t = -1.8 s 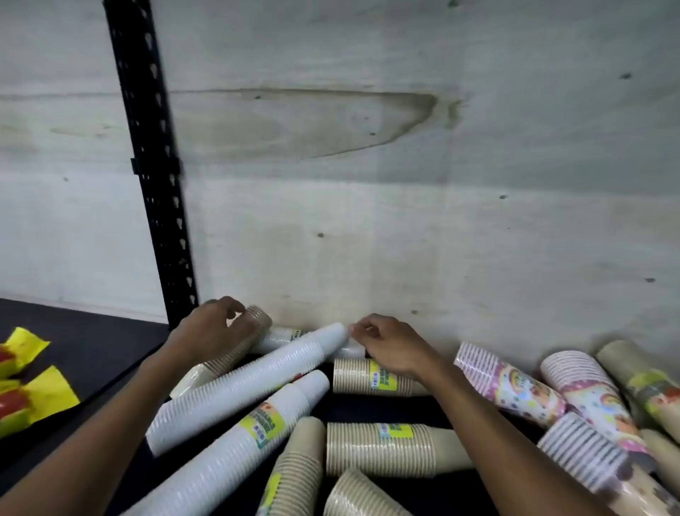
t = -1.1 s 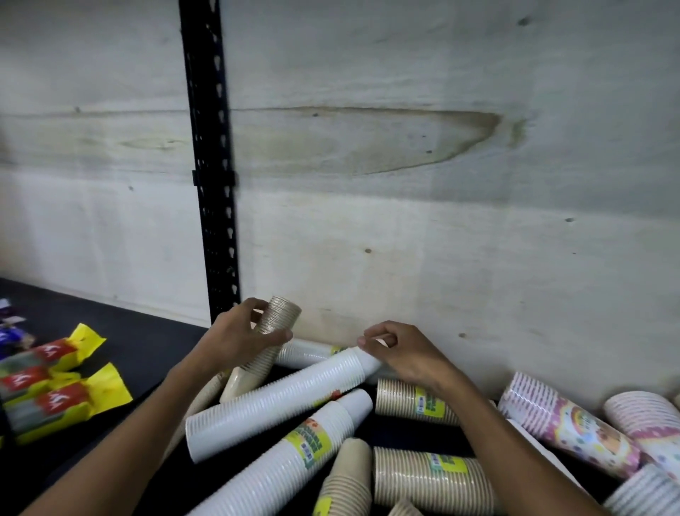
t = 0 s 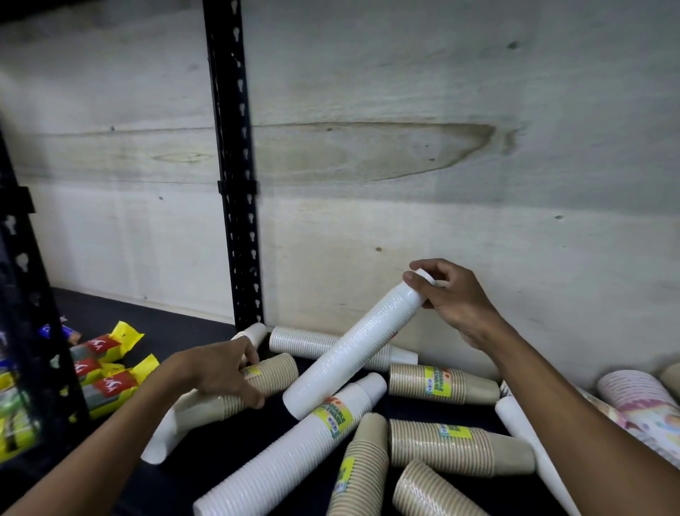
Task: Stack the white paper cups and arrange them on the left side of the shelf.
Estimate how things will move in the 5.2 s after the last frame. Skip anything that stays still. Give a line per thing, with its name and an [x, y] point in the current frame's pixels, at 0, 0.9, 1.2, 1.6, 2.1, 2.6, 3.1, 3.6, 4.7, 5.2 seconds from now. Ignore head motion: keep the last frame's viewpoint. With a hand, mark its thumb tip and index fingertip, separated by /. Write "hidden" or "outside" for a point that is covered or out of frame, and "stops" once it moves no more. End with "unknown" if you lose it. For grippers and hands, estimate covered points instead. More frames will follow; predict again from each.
beige paper cup stack: [242, 389] [279, 365] [283, 367] [275, 359] [269, 359] [276, 360] [283, 361] [280, 354] [288, 342] [288, 344]
tall white cup stack: [359, 345] [357, 312] [362, 312] [362, 313] [365, 314] [359, 310] [354, 310] [350, 310] [337, 312] [337, 313]
left hand: [262, 406]/[256, 362] [260, 359]/[292, 345] [262, 368]/[301, 347] [253, 358]/[278, 336] [244, 342]/[276, 322] [265, 320]/[299, 320] [288, 350]/[310, 311] [285, 337]/[295, 301] [290, 330]/[293, 287] [252, 294]/[244, 287]
right hand: [406, 273]/[409, 266] [359, 238]/[366, 226] [368, 240]/[374, 226] [369, 241]/[375, 227] [374, 242]/[379, 228] [356, 237]/[368, 226] [349, 242]/[361, 219] [341, 256]/[348, 221] [314, 264]/[346, 256] [382, 245]/[385, 265]

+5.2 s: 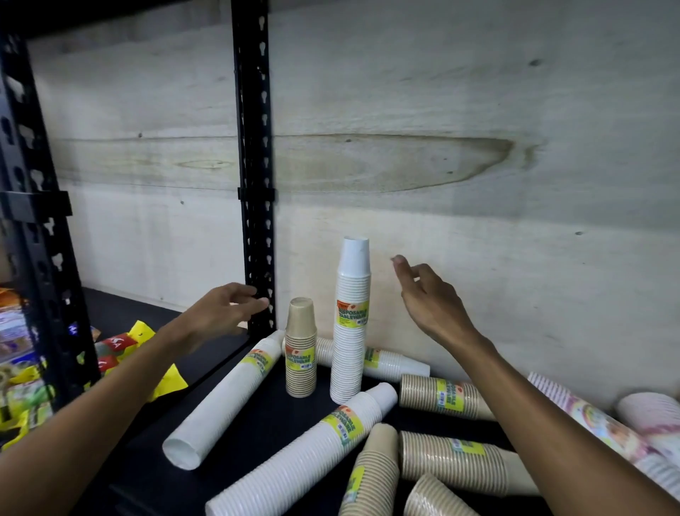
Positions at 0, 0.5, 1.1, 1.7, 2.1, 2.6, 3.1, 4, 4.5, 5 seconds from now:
tall white cup stack: [226, 397] [225, 398] [223, 394] [246, 323] [269, 302] [285, 297] [285, 294] [284, 292] [287, 290] [290, 290]
tall white cup stack: [369, 361] [370, 360] [373, 360] [394, 322] [407, 311] [396, 312] [390, 308] stops
left hand: [268, 300]/[260, 292] [268, 362]/[256, 352] [264, 364]/[253, 358] [267, 303]/[255, 278] [279, 292]/[272, 269] [295, 279]/[290, 266] [291, 268]/[292, 257] [290, 265]/[279, 226] [293, 256]/[287, 221] [297, 258]/[289, 216]
right hand: [399, 256]/[401, 276] [386, 362]/[400, 351] [384, 372]/[395, 356] [423, 311]/[426, 290] [420, 267]/[420, 230] [397, 256]/[399, 232] stops

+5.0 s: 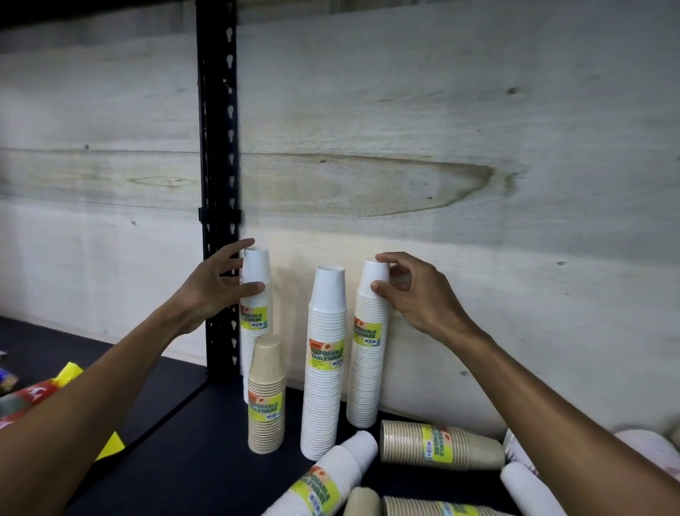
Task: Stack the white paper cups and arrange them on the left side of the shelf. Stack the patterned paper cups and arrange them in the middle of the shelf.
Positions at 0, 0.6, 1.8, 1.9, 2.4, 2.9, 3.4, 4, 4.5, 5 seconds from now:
beige paper cup stack: [440, 445] [440, 445] [446, 441] [439, 430] [444, 407] [445, 409] [431, 402] stops
pink patterned cup stack: [553, 460] [553, 460] [564, 455] [572, 448] [552, 435] [532, 423] [502, 415] [484, 420] stops
left hand: [263, 288]/[255, 241] [251, 272]/[236, 226] [470, 467]/[457, 407] [472, 448]/[454, 389] [471, 404]/[426, 369] [460, 398]/[437, 351] [445, 390]/[423, 346] [514, 378]/[472, 326] outside/[625, 451] outside/[622, 450]
right hand: [374, 285]/[376, 257] [447, 305]/[458, 278] [602, 484]/[582, 436] [601, 457]/[585, 420] [541, 405]/[547, 371] [540, 388]/[533, 371] [506, 393]/[517, 376] [556, 394]/[556, 376] outside outside

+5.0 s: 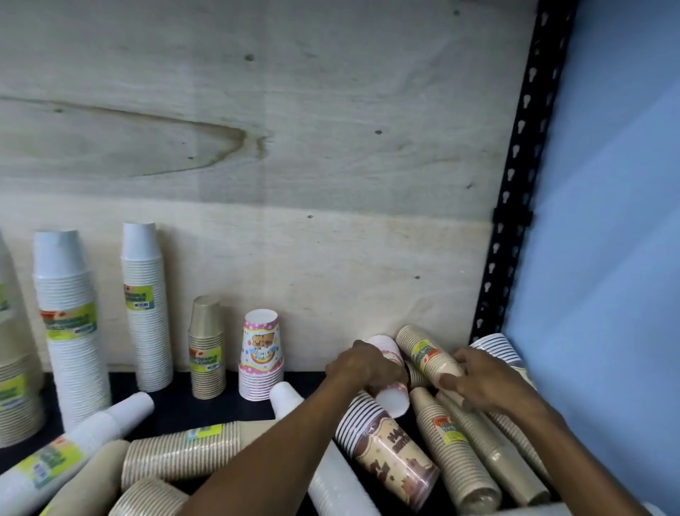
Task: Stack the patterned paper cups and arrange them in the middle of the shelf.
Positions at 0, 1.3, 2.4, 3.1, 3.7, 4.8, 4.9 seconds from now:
pink patterned cup stack: [388, 375] [309, 356] stops
beige paper cup stack: [436, 364] [366, 345] [374, 338] stops
beige paper cup stack: [416, 375] [416, 375] [416, 375] [447, 370] [437, 354] [430, 344] [433, 343]
brown patterned cup stack: [504, 357] [504, 357] [503, 369] [503, 367] [509, 330] [462, 351] [465, 353]
left hand: [413, 376]/[361, 354] [329, 333]/[312, 313] [450, 356]/[428, 334] [457, 381]/[434, 357] [441, 368]/[439, 308] [439, 348]/[431, 292] [439, 349]/[431, 287]
right hand: [434, 379]/[449, 369] [357, 322]/[381, 301] [483, 360]/[512, 348] [487, 374]/[513, 355] [499, 332]/[520, 315] [452, 348]/[468, 312] [464, 343]/[483, 312]

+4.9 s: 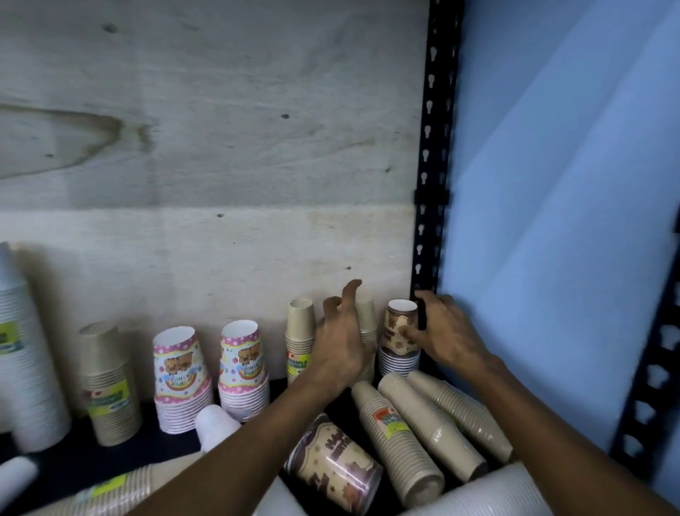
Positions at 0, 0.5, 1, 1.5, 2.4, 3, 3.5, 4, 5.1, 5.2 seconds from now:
beige paper cup stack: [365, 335] [361, 304] stops
beige paper cup stack: [396, 442] [396, 442] [399, 447] [378, 395] [364, 380] [363, 380] stops
beige paper cup stack: [464, 415] [464, 415] [467, 412] [459, 377] [449, 369] [447, 370] [441, 418] stops
beige paper cup stack: [431, 426] [431, 426] [431, 426] [431, 426] [431, 426] [431, 426] [431, 425] [424, 392] [407, 384] [407, 384]
left hand: [375, 340]/[360, 277] [396, 400]/[364, 390] [403, 400]/[378, 395] [391, 359]/[371, 318] [377, 361]/[372, 310] [376, 358]/[364, 307] [376, 356]/[362, 305] [369, 349]/[361, 305] [367, 353]/[359, 308] [367, 358]/[358, 305]
right hand: [400, 329]/[416, 295] [418, 383]/[441, 372] [430, 384]/[442, 370] [437, 342]/[438, 289] [445, 338]/[429, 306] [439, 327]/[432, 291] [417, 426]/[437, 394] [420, 370]/[443, 346] [391, 354]/[405, 315] [392, 355]/[408, 315]

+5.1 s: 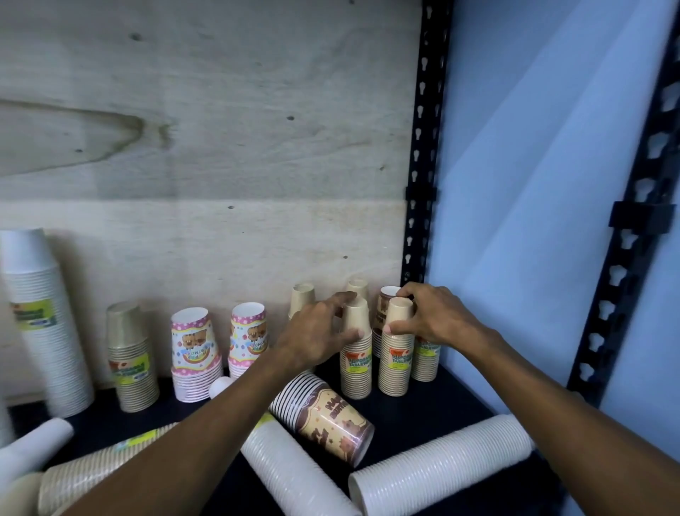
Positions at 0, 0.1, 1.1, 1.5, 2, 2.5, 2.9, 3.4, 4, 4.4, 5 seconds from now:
beige paper cup stack: [356, 350] [358, 350] [343, 375] stops
beige paper cup stack: [396, 349] [397, 348] [388, 364] stops
tall white cup stack: [282, 457] [282, 457] [282, 457] [292, 470] [282, 490] [253, 367] [255, 340] [256, 341] [262, 335] stops
brown patterned cup stack: [324, 419] [324, 419] [322, 410] [347, 372] [350, 377] [321, 364] [318, 368] stops
beige paper cup stack: [117, 463] [117, 463] [117, 463] [117, 463] [117, 463] hidden hidden hidden hidden [139, 462] [139, 458]
left hand: [363, 329]/[355, 290] [362, 333]/[354, 288] [286, 423]/[280, 393] [305, 421]/[283, 406] [287, 442]/[263, 404] [269, 380]/[232, 317] [266, 366]/[234, 306] [269, 376]/[232, 296] [267, 365]/[218, 311] [158, 441]/[134, 421] [154, 484]/[168, 411]
right hand: [383, 330]/[395, 297] [384, 331]/[398, 297] [325, 438]/[342, 403] [353, 388]/[366, 363] [352, 390]/[370, 365] [314, 344]/[334, 311] [298, 349]/[316, 321] [299, 357]/[310, 326] [356, 335]/[381, 332] [464, 388]/[487, 394] [458, 410]/[486, 392]

